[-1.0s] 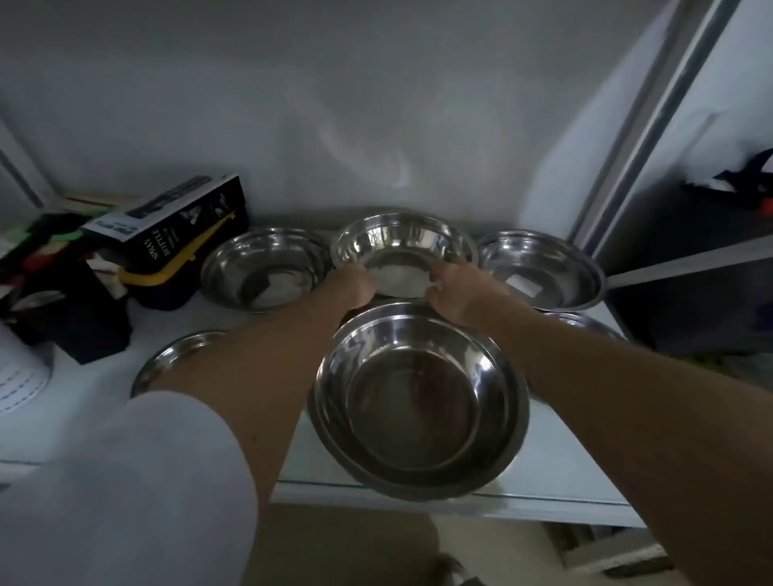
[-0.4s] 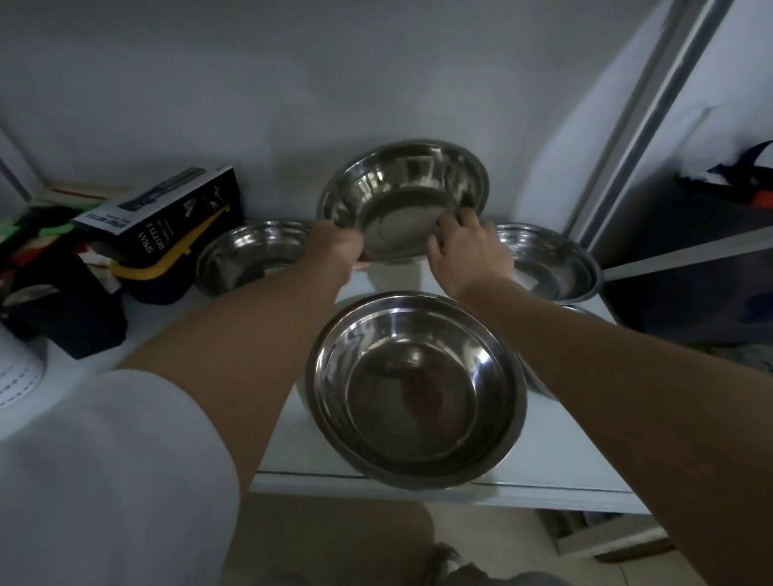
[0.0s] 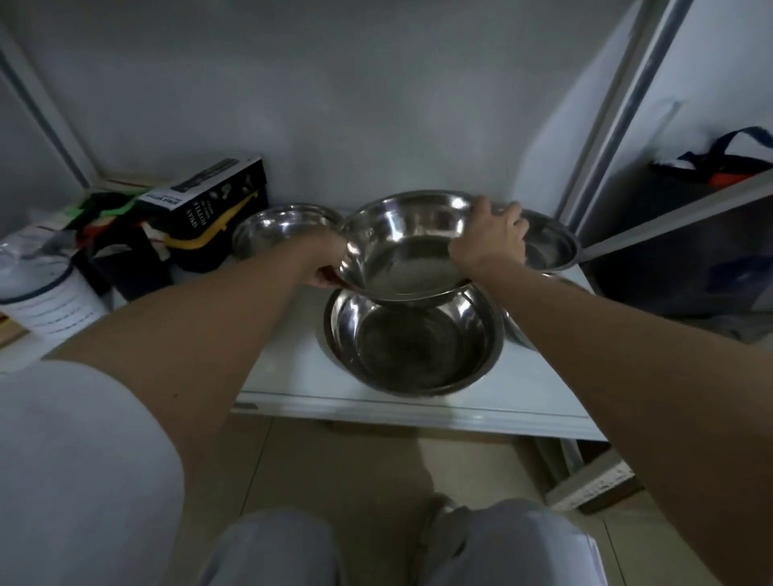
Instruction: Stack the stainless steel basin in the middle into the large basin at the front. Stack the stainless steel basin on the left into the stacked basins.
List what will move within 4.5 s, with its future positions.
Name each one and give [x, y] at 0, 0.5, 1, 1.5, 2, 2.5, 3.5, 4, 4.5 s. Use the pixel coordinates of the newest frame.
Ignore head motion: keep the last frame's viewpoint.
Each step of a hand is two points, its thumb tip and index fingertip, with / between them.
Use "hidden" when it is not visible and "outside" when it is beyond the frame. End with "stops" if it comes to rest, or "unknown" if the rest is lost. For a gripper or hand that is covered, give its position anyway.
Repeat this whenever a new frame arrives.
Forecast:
large stainless steel basin: [411, 246] [409, 323] [413, 333] stops
medium stainless steel basin: [284, 232] [284, 232] [284, 232] [288, 234] [357, 234] [364, 233] [362, 268] [375, 246] [410, 295]
medium steel basin with white label: [543, 243] [543, 243] [543, 243] [543, 243] [520, 236] [468, 197] [363, 230] [373, 201] [410, 248]
left hand: [346, 273]/[360, 271] [335, 307]/[325, 308] [330, 279]/[321, 283] [324, 253]/[325, 250] [409, 243]/[406, 239] [407, 201]/[409, 224] [321, 238]/[310, 242] [324, 205]/[306, 205] [344, 238]/[338, 245]
right hand: [464, 243]/[478, 210] [477, 333]/[478, 304] [461, 310]/[475, 283] [473, 253]/[483, 234] [496, 265]/[494, 255] [461, 224]/[453, 217] [402, 246]/[417, 229] [425, 210]/[437, 207] [484, 241]/[489, 239]

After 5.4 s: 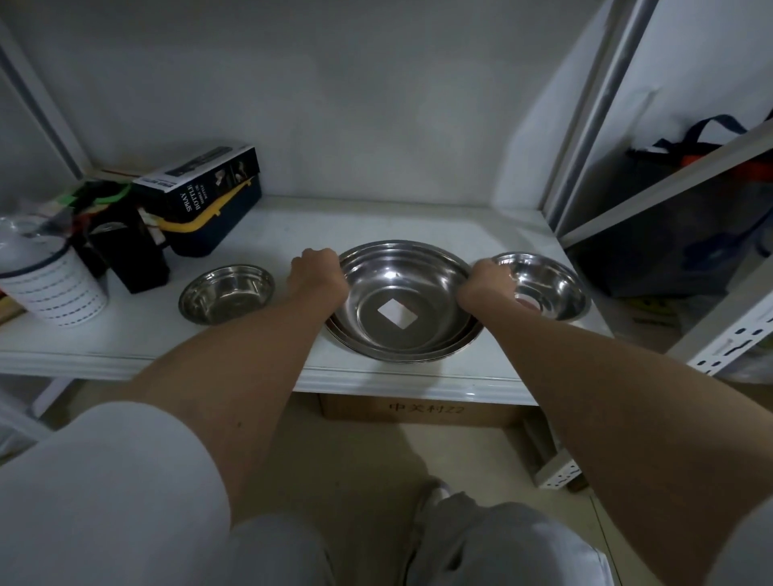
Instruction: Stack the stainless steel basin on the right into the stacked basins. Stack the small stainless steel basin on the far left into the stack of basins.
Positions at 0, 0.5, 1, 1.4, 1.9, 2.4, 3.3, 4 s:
small steel basin with red sticker: [542, 288] [527, 289] [537, 275] [421, 232] [403, 296] stops
smallest stainless steel basin: [227, 295] [227, 295] [227, 295] [227, 295] [227, 295] [227, 295] [236, 275] [412, 282]
left hand: [324, 283]/[324, 276] [440, 266]/[436, 263] [470, 250]/[466, 269] [372, 221]/[363, 217] [349, 286]/[345, 281] [328, 265]/[324, 272] [199, 271]/[192, 272] [366, 265]/[365, 270]
right hand: [467, 288]/[472, 282] [544, 296]/[591, 285] [573, 285]/[583, 280] [466, 237]/[471, 241] [449, 292]/[453, 290] [405, 265]/[410, 253] [265, 263]/[270, 263] [447, 272]/[449, 271]

